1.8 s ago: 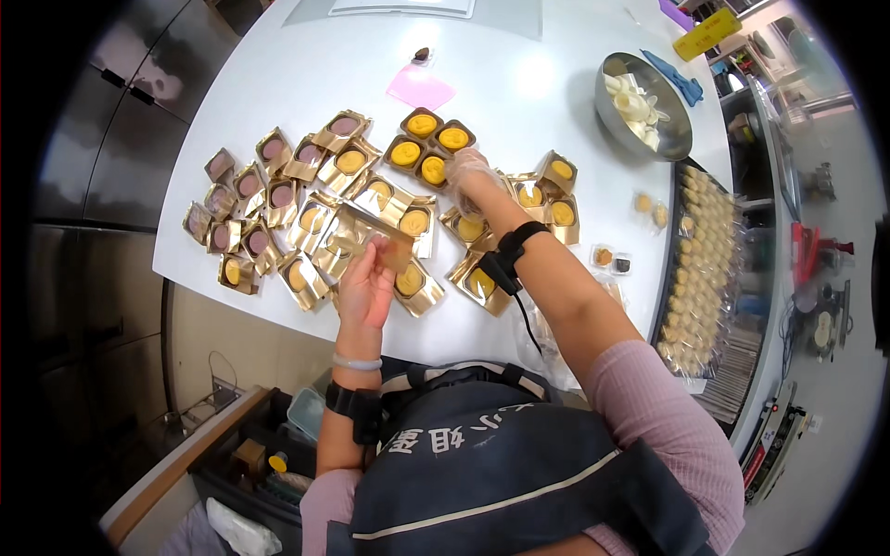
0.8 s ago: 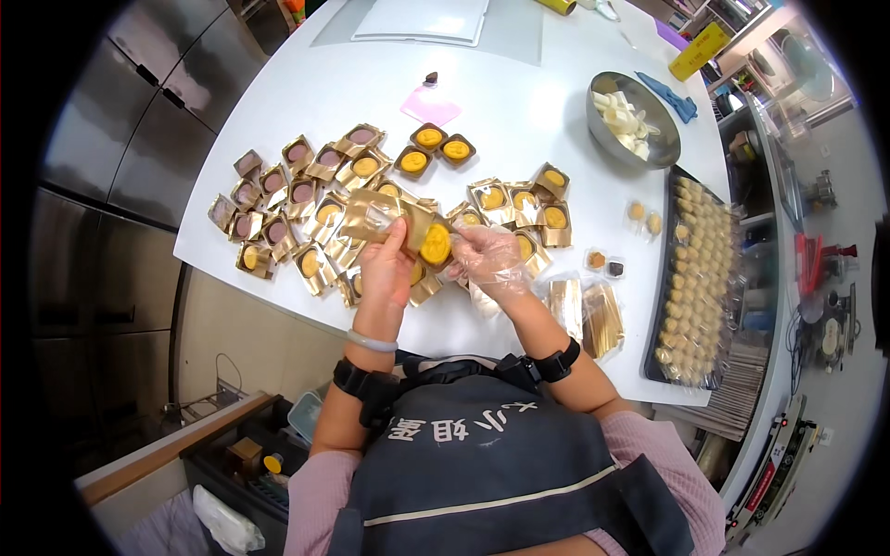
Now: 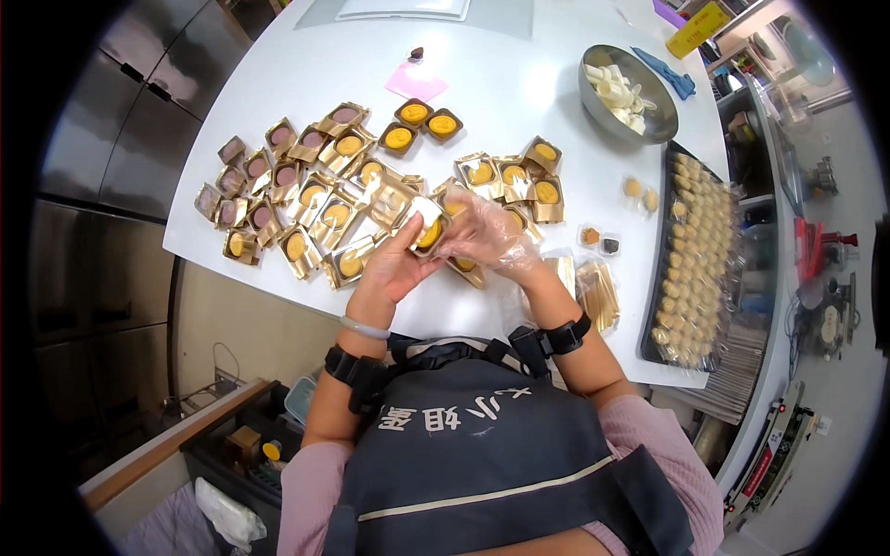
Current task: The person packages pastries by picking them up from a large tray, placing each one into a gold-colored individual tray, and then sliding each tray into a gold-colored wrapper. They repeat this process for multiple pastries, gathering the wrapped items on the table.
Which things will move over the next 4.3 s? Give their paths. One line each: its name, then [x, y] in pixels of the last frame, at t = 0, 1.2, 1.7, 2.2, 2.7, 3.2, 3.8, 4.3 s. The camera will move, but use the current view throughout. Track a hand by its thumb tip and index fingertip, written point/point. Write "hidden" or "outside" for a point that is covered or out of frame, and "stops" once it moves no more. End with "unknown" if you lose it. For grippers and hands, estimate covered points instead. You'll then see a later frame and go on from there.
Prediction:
yellow pastry in gold tray: [430, 232] hidden [515, 174] stops
yellow pastry in gold tray: [442, 124] [442, 124] [442, 124] [442, 124] [442, 124] [442, 124] [442, 133] [433, 181]
gold wrapper: [399, 211] hidden [515, 178] stops
gold wrapper: hidden hidden hidden hidden [629, 239] [389, 205] [358, 208] [377, 184]
left hand: [419, 215]/[437, 215] [475, 198]/[484, 214] [460, 234]/[467, 244] [463, 248]/[471, 254] [489, 262]/[498, 270] [392, 208]/[396, 206] [359, 213]/[368, 208] [365, 182]/[373, 184]
right hand: [450, 242]/[444, 204] [498, 161]/[509, 157] [611, 273]/[618, 273] [601, 273]/[607, 280] [640, 250]/[637, 255] [434, 204]/[449, 217] [454, 129]/[458, 136] [457, 181]/[453, 184]

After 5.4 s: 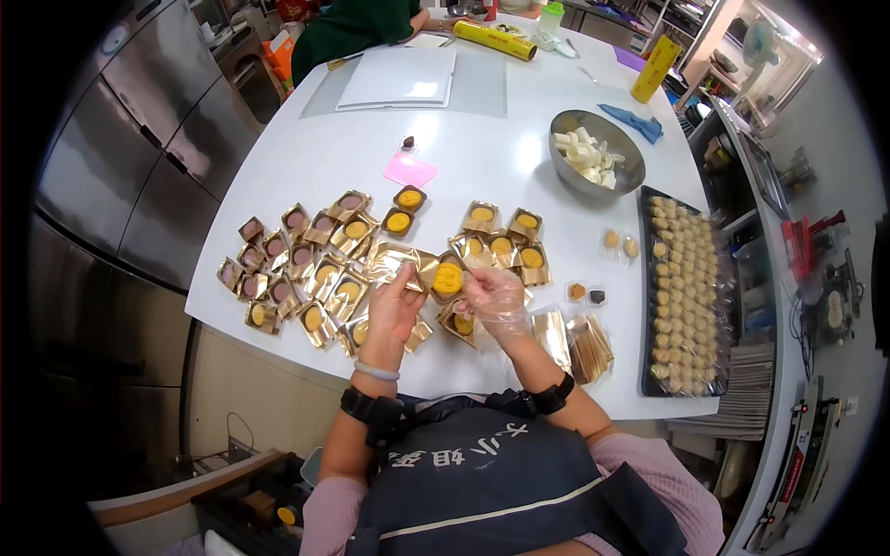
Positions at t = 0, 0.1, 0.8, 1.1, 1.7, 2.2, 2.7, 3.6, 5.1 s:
yellow pastry in gold tray: [446, 279] [435, 300] [443, 294] [437, 291] [428, 240] [435, 242] stops
yellow pastry in gold tray: [398, 221] [398, 221] [398, 221] [398, 221] [398, 221] [398, 221] [398, 221] [398, 221] [423, 272]
gold wrapper: [403, 265] [403, 268] [429, 278] [443, 292] [434, 240] stops
gold wrapper: hidden hidden hidden hidden hidden hidden [569, 275] [350, 303] [374, 264]
left hand: [406, 267]/[411, 267] [406, 268]/[414, 267] [430, 283]/[439, 280] [458, 301]/[466, 304] [432, 238]/[432, 247] [448, 263]/[452, 271] [498, 339]/[508, 343] [347, 306]/[352, 304] [363, 267]/[370, 266]
right hand: [464, 278]/[460, 277] [458, 287]/[454, 288] [468, 296]/[464, 263] [473, 298]/[471, 293] [596, 308]/[605, 309] [596, 331]/[600, 335] [587, 286]/[583, 290] [407, 220]/[415, 234] [444, 275]/[444, 268]

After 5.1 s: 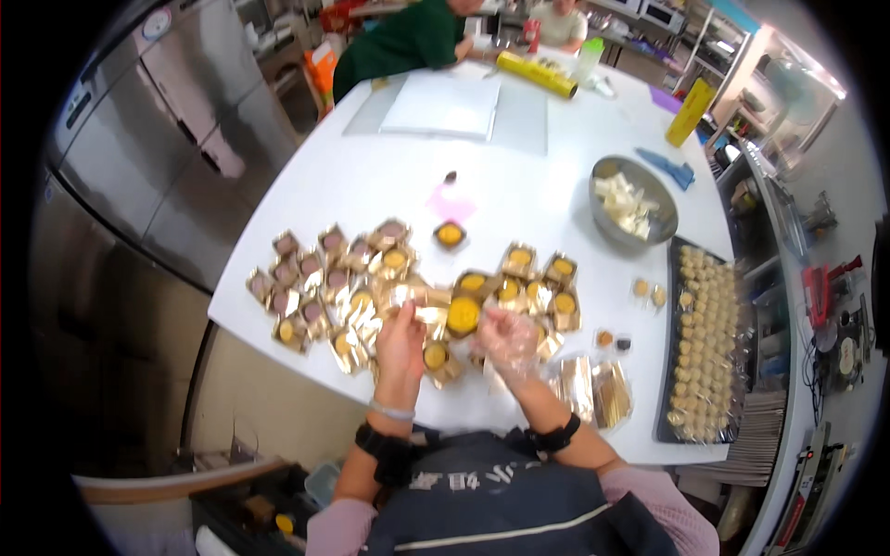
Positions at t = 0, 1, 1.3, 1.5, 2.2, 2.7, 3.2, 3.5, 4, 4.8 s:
yellow pastry in gold tray: [463, 316] [462, 335] [463, 337] [461, 329] [475, 273] [482, 256] stops
gold wrapper: [416, 303] [422, 304] [435, 310] [437, 301] [479, 280] [483, 259] stops
left hand: [403, 304]/[410, 303] [418, 311]/[424, 312] [429, 313]/[443, 309] [442, 317]/[454, 311] [488, 336]/[492, 350] [461, 505]/[461, 473] [511, 375]/[524, 349] [497, 373]/[502, 354] [495, 376]/[492, 360] [498, 379]/[501, 367]
right hand: [482, 319]/[483, 312] [481, 328]/[479, 330] [480, 327]/[481, 327] [472, 343]/[478, 309] [491, 290]/[493, 284] [519, 272]/[533, 266] [626, 374]/[633, 373] [614, 372]/[622, 377] [619, 383]/[618, 381] [659, 360]/[664, 358]

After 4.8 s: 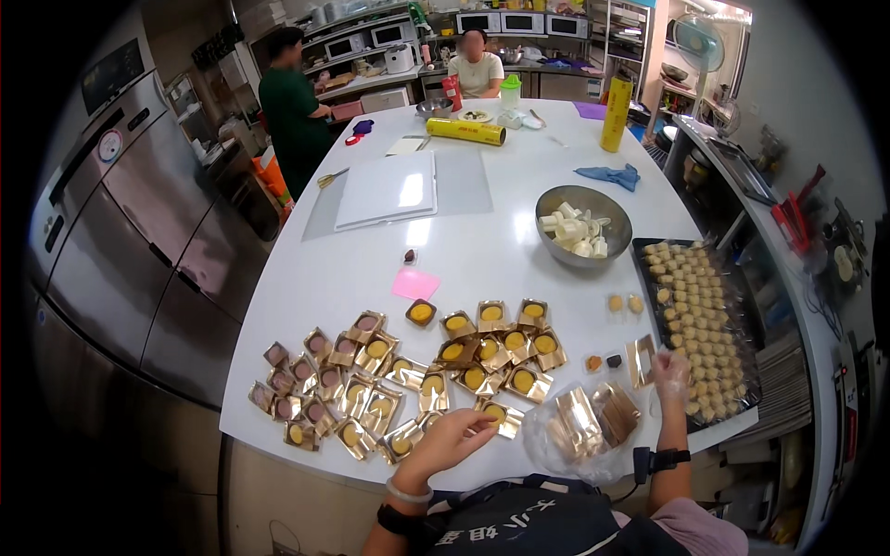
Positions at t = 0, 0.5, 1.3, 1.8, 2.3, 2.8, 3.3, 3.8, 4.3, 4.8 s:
yellow pastry in gold tray: [420, 313] [420, 313] [420, 313] [425, 318] [465, 332] [494, 383] [476, 388] [477, 386] [475, 385] [475, 394]
gold wrapper: [641, 361] [464, 388] [378, 403] [408, 383] [491, 426] [435, 421] [424, 388] [423, 391] [423, 392] [435, 386]
left hand: [492, 432]/[493, 420] [458, 407]/[463, 402] [379, 406]/[383, 405] [407, 387]/[408, 390] [492, 430]/[477, 441] [434, 419]/[440, 419] [411, 391]/[417, 388] [412, 391]/[419, 390] [412, 391]/[418, 390] [425, 389]/[431, 387]
right hand: [651, 361]/[656, 357] [476, 398]/[479, 384] [432, 320]/[440, 323] [436, 309]/[443, 314] [483, 327]/[485, 335] [515, 374]/[518, 385] [495, 385]/[495, 387] [499, 384]/[498, 382] [498, 388]/[496, 386] [496, 393]/[495, 389]

